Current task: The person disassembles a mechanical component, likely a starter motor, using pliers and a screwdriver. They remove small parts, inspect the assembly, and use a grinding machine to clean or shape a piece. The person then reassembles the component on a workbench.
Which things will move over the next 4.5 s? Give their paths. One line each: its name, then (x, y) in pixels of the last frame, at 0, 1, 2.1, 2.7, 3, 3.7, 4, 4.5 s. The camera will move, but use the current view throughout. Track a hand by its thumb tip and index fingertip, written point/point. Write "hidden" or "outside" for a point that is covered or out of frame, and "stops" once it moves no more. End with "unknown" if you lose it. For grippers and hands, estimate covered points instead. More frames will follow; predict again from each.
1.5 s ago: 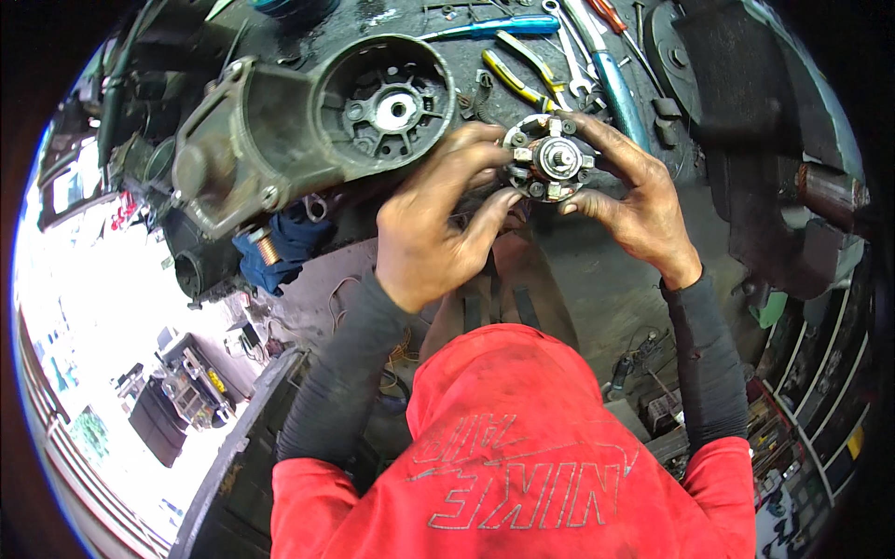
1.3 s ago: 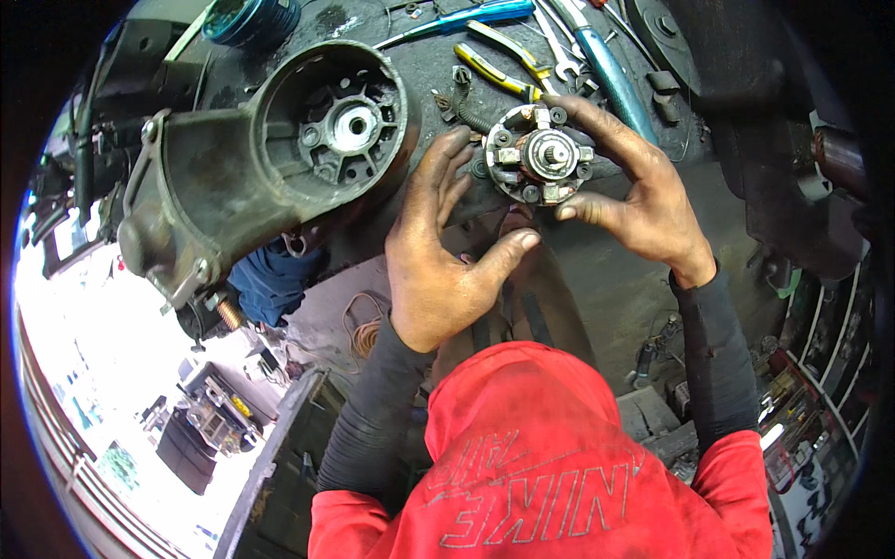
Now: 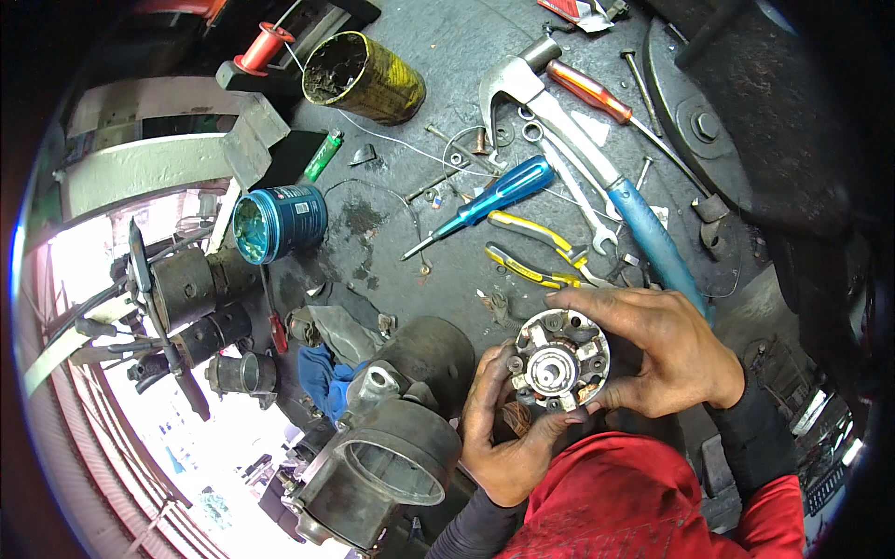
starter motor body with armature and brush holder: (558, 362) (577, 362) (595, 357) (599, 358) (585, 381) (571, 408) stops
left hand: (583, 415)/(502, 353) (597, 414)/(532, 362) (635, 413)/(563, 353) (636, 417)/(567, 358) (606, 423)/(551, 374) (611, 409)/(544, 364) (626, 387)/(550, 338) (538, 421)/(511, 415)
right hand: (594, 408)/(555, 292) (610, 409)/(574, 302) (646, 393)/(609, 294) (641, 386)/(604, 296) (638, 396)/(593, 317) (702, 383)/(704, 369) (677, 424)/(691, 402) (695, 382)/(680, 355)

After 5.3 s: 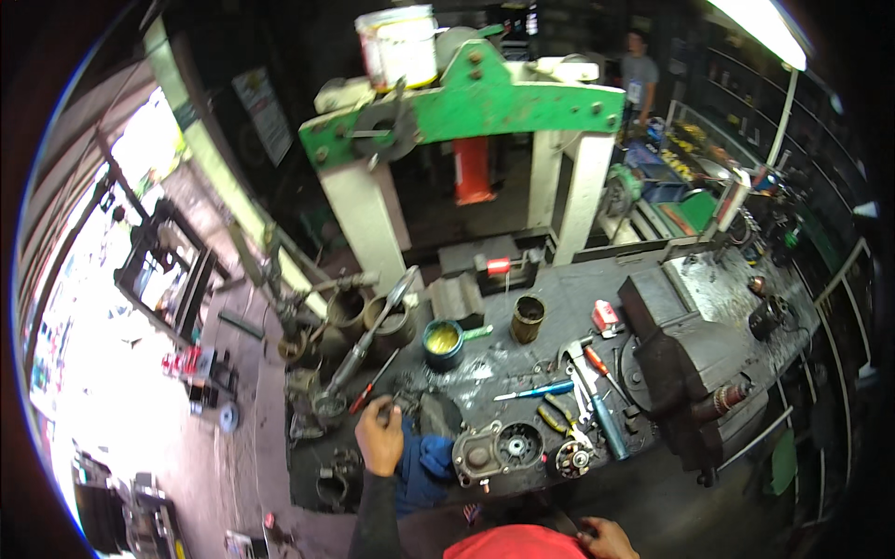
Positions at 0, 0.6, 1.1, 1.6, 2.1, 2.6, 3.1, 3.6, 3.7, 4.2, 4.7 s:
thin flat metal blade tool: hidden hidden hidden hidden hidden outside outside outside outside (788, 506) (735, 531)
left hand: (397, 410)/(388, 403) (621, 487)/(615, 478) (759, 507)/(763, 494) (782, 468)/(782, 466) (767, 497)/(765, 494) (773, 484)/(767, 479) (775, 490)/(770, 487) (761, 486)/(756, 484) (758, 490)/(753, 488) (795, 515)/(787, 517) (733, 545)/(726, 544)
right hand: (577, 536)/(581, 521) outside/(619, 558) (686, 552)/(687, 552) outside outside outside outside outside outside (784, 528)/(779, 528) (741, 533)/(738, 530)

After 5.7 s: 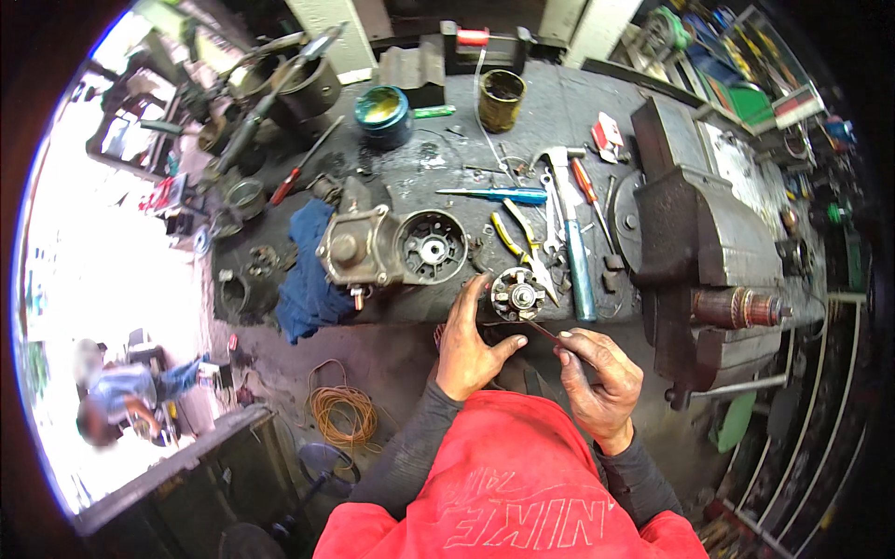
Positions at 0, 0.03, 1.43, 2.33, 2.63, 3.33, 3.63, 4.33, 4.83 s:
starter motor body with armature and brush holder: (516, 295) (517, 294) (574, 238) (582, 225) (572, 215) (548, 218) (552, 221) (539, 229) (543, 224)
thin flat metal blade tool: (550, 335) (549, 335) (576, 323) (570, 296) (569, 300) (566, 317) (566, 295) (574, 308) (559, 311)
left hand: (520, 339)/(485, 278) (521, 336)/(489, 273) (531, 335)/(536, 268) (521, 326)/(513, 260) (531, 324)/(526, 257) (532, 326)/(527, 256) (532, 328)/(530, 257) (526, 329)/(510, 267) (524, 335)/(510, 265)
right hand: (561, 357)/(565, 339) (559, 357)/(562, 339) (588, 339)/(592, 317) (579, 314)/(584, 286) (583, 312)/(585, 290) (577, 320)/(580, 306) (581, 298)/(582, 282) (592, 309)/(596, 297) (567, 325)/(569, 297)

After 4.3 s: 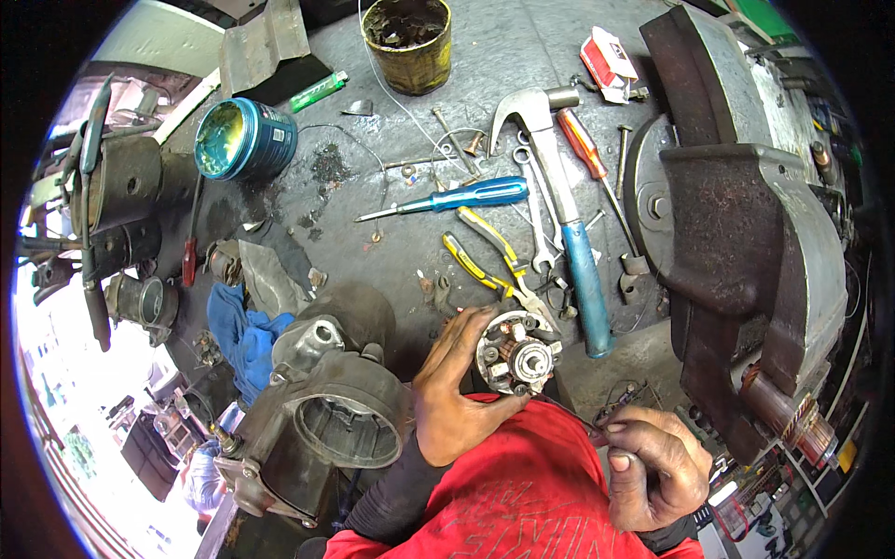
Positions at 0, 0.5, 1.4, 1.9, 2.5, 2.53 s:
starter motor body with armature and brush holder: (517, 354) (515, 357) (508, 358) (501, 352) (495, 346) (496, 346)
thin flat metal blade tool: (580, 421) (561, 414) (604, 426) (614, 420) (611, 406) (613, 406)
left hand: (522, 385)/(487, 314) (519, 394)/(486, 312) (516, 392)/(478, 315) (518, 386)/(470, 307) stops
right hand: (603, 448)/(612, 432) (569, 447)/(572, 428) (645, 452)/(646, 435) (651, 440)/(654, 425) (630, 430)/(638, 414) (632, 429)/(640, 412)

